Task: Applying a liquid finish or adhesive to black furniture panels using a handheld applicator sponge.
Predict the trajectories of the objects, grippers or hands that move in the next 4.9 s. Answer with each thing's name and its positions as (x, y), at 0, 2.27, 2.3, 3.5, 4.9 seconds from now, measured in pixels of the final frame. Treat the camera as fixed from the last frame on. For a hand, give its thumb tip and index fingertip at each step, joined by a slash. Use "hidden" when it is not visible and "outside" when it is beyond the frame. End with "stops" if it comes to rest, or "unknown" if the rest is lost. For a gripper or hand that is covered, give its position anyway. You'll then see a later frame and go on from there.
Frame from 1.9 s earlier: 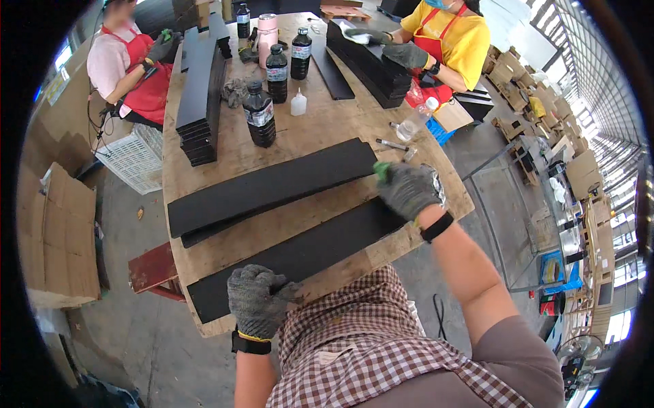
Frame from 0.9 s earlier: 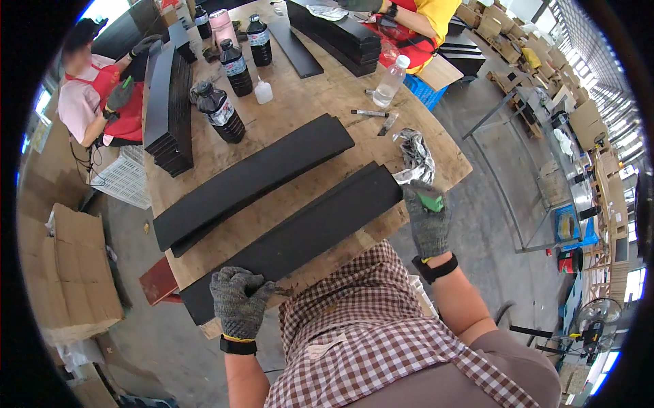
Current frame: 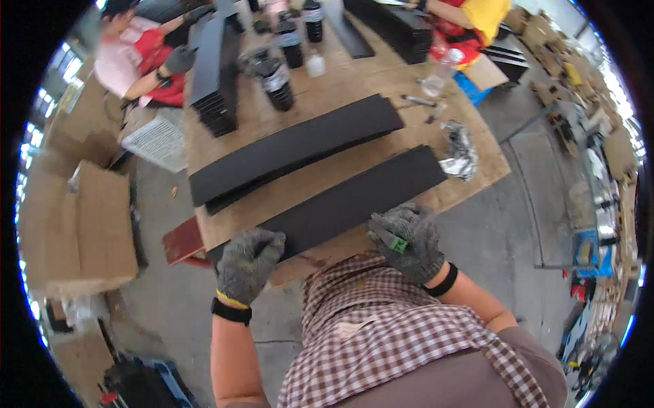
green-handled hand tool: (394, 243) (474, 181) (470, 180) (454, 154) (391, 127)
left hand: (283, 250)/(276, 244) (209, 271)/(197, 266) (210, 275)/(200, 270) (241, 254)/(208, 246) (285, 262)/(266, 202)
right hand: (383, 233)/(380, 221) (461, 177)/(458, 171) (459, 177)/(455, 171) (432, 147)/(432, 133) (374, 133)/(369, 122)

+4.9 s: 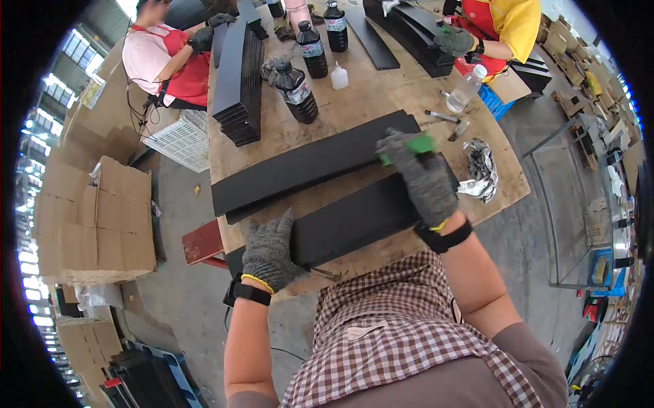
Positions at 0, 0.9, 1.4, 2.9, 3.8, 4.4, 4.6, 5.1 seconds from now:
green-handled hand tool: (413, 147) (427, 165) (236, 230) (227, 231) (292, 205) (404, 162) (457, 137) (479, 161)
long black panel: (347, 222) (334, 235) (339, 231) (340, 231) (338, 237) (344, 230) (352, 226) (355, 225)
left hand: (304, 271)/(288, 213) (295, 278)/(241, 254) (356, 263)/(327, 228) (341, 250)/(330, 221) (333, 258)/(325, 245) (327, 264)/(320, 250) stops
right hand: (396, 153)/(391, 141) (408, 166)/(401, 152) (237, 259)/(227, 247) (232, 252)/(234, 233) (295, 221)/(300, 205) (401, 174)/(410, 160) (444, 150)/(456, 144) (462, 171)/(464, 165)

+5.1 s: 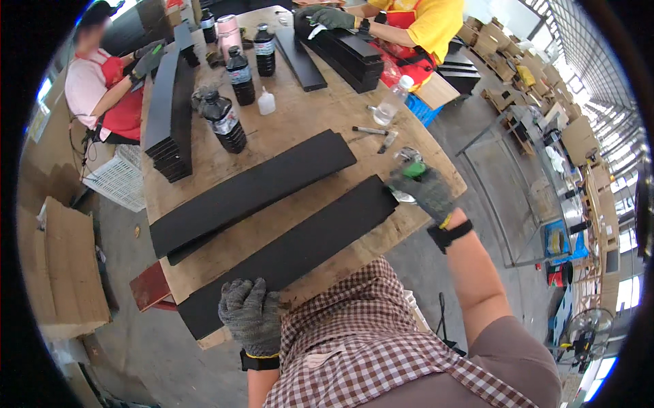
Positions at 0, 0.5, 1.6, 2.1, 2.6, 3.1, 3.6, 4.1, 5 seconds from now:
green-handled hand tool: (413, 170) (420, 227) (346, 283) (214, 350) (203, 359) (368, 265) (407, 215) (443, 208) (355, 204)
long black panel: (295, 252) (296, 251) (280, 259) (287, 254) (287, 254) (282, 258) (290, 250) (298, 248) (292, 253)
left hand: (273, 296)/(263, 283) (268, 298)/(261, 284) (191, 310)/(171, 294) (201, 302)/(167, 271) (193, 296)/(169, 272) (196, 311)/(163, 267) (188, 317)/(150, 268) (290, 285)/(262, 235) (291, 283)/(252, 235)
right hand: (396, 182)/(397, 176) (398, 223)/(402, 210) (321, 282)/(314, 270) (216, 342)/(198, 332) (195, 343)/(186, 334) (345, 267)/(337, 255) (386, 212)/(389, 204) (422, 201)/(427, 193) (343, 209)/(348, 202)

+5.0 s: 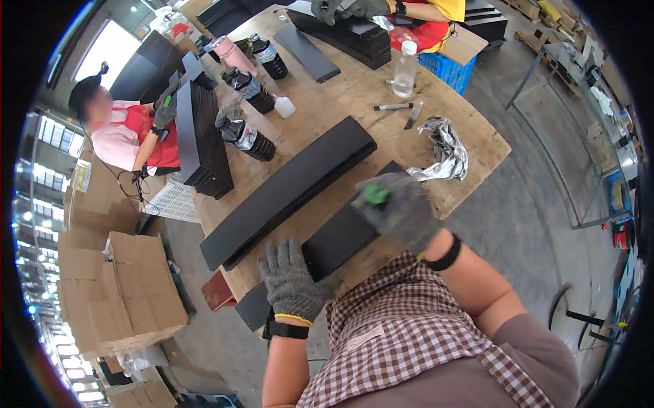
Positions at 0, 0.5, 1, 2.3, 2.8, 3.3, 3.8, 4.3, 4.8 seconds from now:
green-handled hand tool: (374, 195) (372, 162) (440, 164) (370, 269) (268, 348) (343, 278) (255, 331) (225, 276) (257, 265)
long black panel: (329, 248) (340, 242) (336, 249) (325, 256) (328, 251) (315, 261) (316, 251) (311, 263) (326, 246)
left hand: (332, 275)/(289, 238) (338, 278)/(299, 244) (338, 277)/(298, 245) (266, 304)/(231, 293) (261, 304)/(239, 287) (256, 304)/(227, 292) (329, 297)/(307, 280) (329, 293)/(299, 274) (325, 299)/(294, 281)
right hand: (363, 201)/(366, 194) (371, 170)/(380, 168) (424, 177)/(425, 162) (355, 270)/(342, 257) (267, 335)/(252, 330) (334, 286)/(318, 280) (259, 323)/(256, 317) (231, 293)/(235, 279) (262, 276)/(267, 262)

